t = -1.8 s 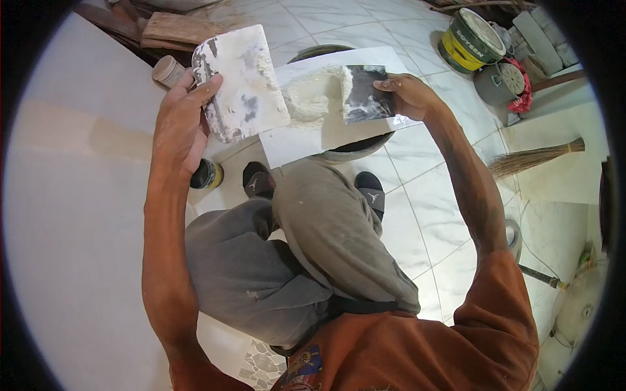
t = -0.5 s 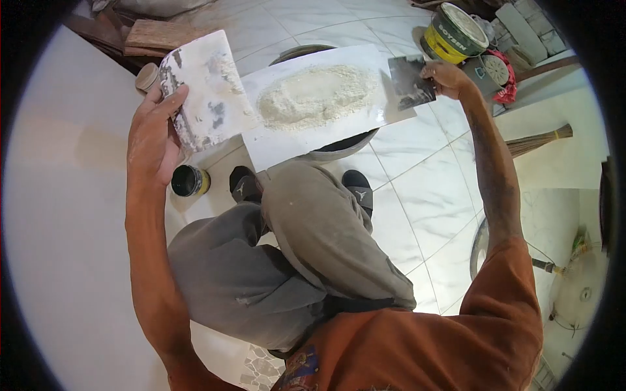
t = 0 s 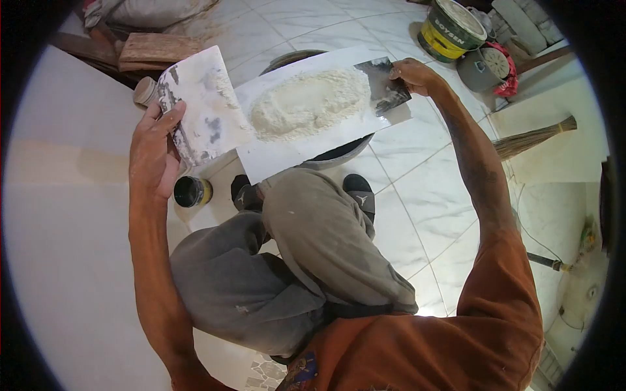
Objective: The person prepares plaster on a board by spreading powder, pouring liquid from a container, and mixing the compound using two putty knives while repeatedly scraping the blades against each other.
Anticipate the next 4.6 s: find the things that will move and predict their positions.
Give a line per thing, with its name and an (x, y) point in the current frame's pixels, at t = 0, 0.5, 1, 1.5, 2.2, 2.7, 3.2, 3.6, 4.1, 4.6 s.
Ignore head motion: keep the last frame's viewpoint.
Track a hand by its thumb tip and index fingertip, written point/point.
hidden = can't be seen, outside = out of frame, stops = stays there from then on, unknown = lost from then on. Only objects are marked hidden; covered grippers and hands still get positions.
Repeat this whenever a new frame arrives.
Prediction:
small dark metal putty knife: (383, 85) (380, 73) (340, 63) (374, 55) (320, 56) (323, 47) (300, 60) (289, 66) (299, 55) (274, 73)
right hand: (391, 75)/(388, 77) (388, 64)/(384, 63) (337, 49)/(338, 47) (375, 40)/(373, 38) (316, 44)/(312, 41) (322, 35)/(312, 29) (295, 50)/(292, 49) (292, 56)/(282, 53) (294, 46)/(290, 44) (267, 63)/(259, 62)

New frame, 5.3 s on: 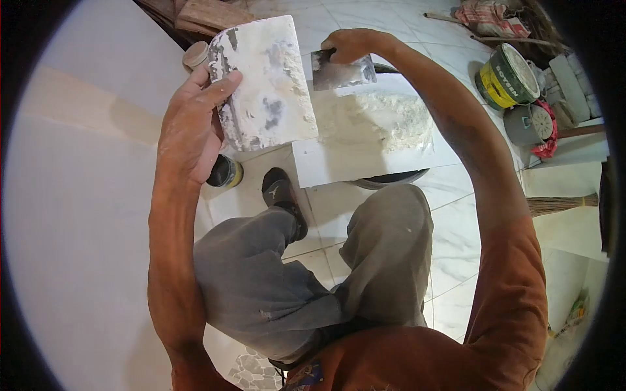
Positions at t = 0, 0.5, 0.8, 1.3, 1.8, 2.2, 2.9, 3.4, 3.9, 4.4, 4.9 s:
small dark metal putty knife: (342, 70) (340, 83) (363, 78) (394, 69) (373, 74) (380, 66) (357, 72) (402, 69) (398, 76) (390, 67) (367, 73)
right hand: (337, 57)/(332, 55) (332, 71)/(322, 68) (367, 66)/(354, 61) (395, 58)/(388, 53) (376, 64)/(363, 58) (382, 53)/(372, 47) (356, 59)/(347, 55) (403, 54)/(396, 46) (397, 64)/(392, 59) (388, 56)/(380, 49) (366, 61)/(359, 57)

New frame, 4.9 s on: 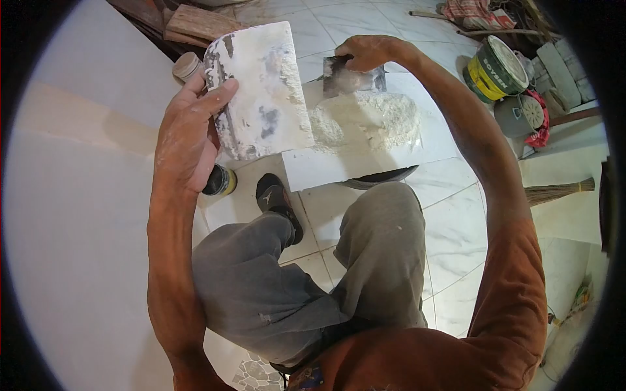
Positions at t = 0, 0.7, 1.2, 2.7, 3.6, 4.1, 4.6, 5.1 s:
small dark metal putty knife: (354, 75) (435, 73) (446, 97) (428, 115) (419, 81) (435, 87) (420, 77) (404, 70)
right hand: (352, 64)/(346, 60) (448, 58)/(438, 47) (465, 92)/(461, 79) (432, 107)/(426, 106) (421, 73)/(422, 75) (437, 78)/(436, 80) (420, 69)/(420, 68) (406, 63)/(408, 62)

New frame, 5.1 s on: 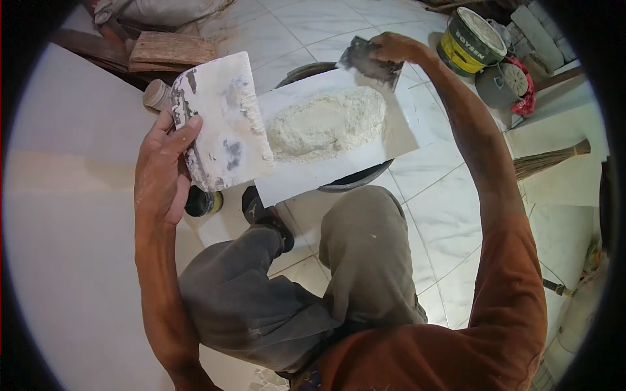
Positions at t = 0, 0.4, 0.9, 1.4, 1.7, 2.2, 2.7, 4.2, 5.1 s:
small dark metal putty knife: (372, 62) (345, 61) (325, 64) (322, 73) (318, 58) (308, 81) (312, 79) (336, 80) (393, 86)
right hand: (373, 54)/(375, 52) (342, 56)/(341, 50) (321, 57)/(321, 51) (316, 62)/(318, 57) (315, 51)/(317, 48) (303, 75)/(301, 70) (309, 73)/(312, 68) (332, 69)/(331, 61) (395, 77)/(397, 75)

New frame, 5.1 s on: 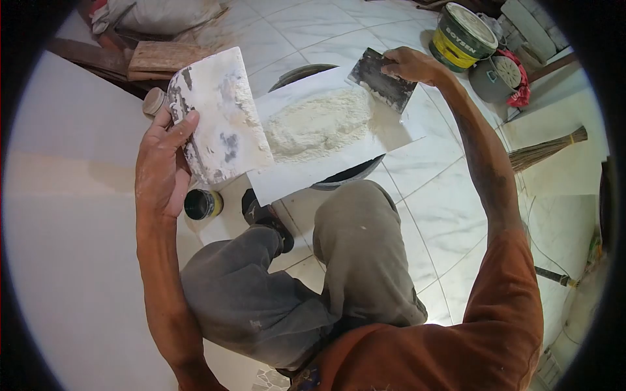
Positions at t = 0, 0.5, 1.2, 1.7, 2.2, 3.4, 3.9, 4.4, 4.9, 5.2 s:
wide plaster-coated putty knife: (220, 114) (220, 116) (220, 117) (267, 113) (372, 96) (303, 91) (327, 94) (320, 95) (354, 125) (340, 112)
small dark metal putty knife: (383, 80) (386, 81) (375, 133) (371, 129) (379, 112) (391, 143) (349, 165) (346, 162) (357, 138) (346, 154)
left hand: (194, 111)/(197, 94) (193, 112)/(200, 96) (194, 109)/(201, 95) (253, 110)/(250, 98) (361, 111)/(361, 96) (303, 84)/(292, 69) (318, 102)/(313, 86) (309, 101)/(306, 83) (336, 131)/(340, 116) (323, 120)/(326, 105)
right hand: (385, 71)/(387, 70) (389, 73)/(394, 71) (384, 130)/(381, 129) (381, 129)/(375, 126) (371, 123)/(364, 129) (406, 139)/(399, 146) (361, 168)/(352, 172) (353, 162)/(342, 165) (339, 147)/(327, 149) (356, 158)/(345, 163)

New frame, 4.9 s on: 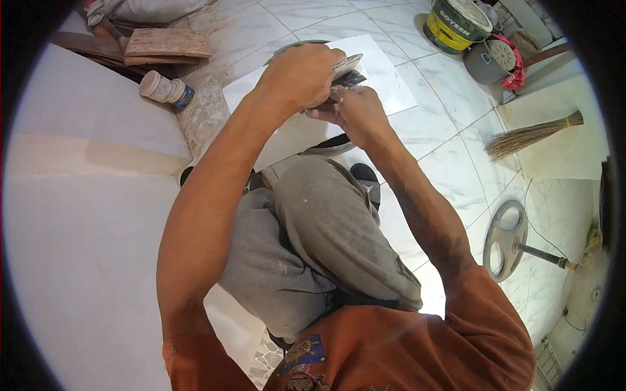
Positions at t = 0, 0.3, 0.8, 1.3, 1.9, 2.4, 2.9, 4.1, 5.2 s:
wide plaster-coated putty knife: (345, 66) (333, 58) (315, 39) (338, 43) (315, 43) (288, 54) (315, 63) (326, 52) (236, 50)
small dark metal putty knife: (349, 80) (339, 93) (363, 102) (353, 99) (345, 116) (310, 128) (323, 101) (343, 110) (292, 141)
left hand: (329, 71)/(332, 60) (316, 64)/(319, 53) (301, 44)/(300, 33) (326, 49)/(324, 38) (300, 51)/(299, 38) (274, 67)/(273, 50) (301, 67)/(301, 52) (313, 60)/(312, 44) (233, 57)/(221, 42)
right hand: (332, 87)/(320, 93) (348, 96)/(337, 103) (375, 102)/(369, 105) (365, 100)/(354, 105) (358, 117)/(349, 129) (314, 136)/(303, 136) (327, 104)/(315, 110) (354, 112)/(340, 116) (299, 147)/(292, 148)

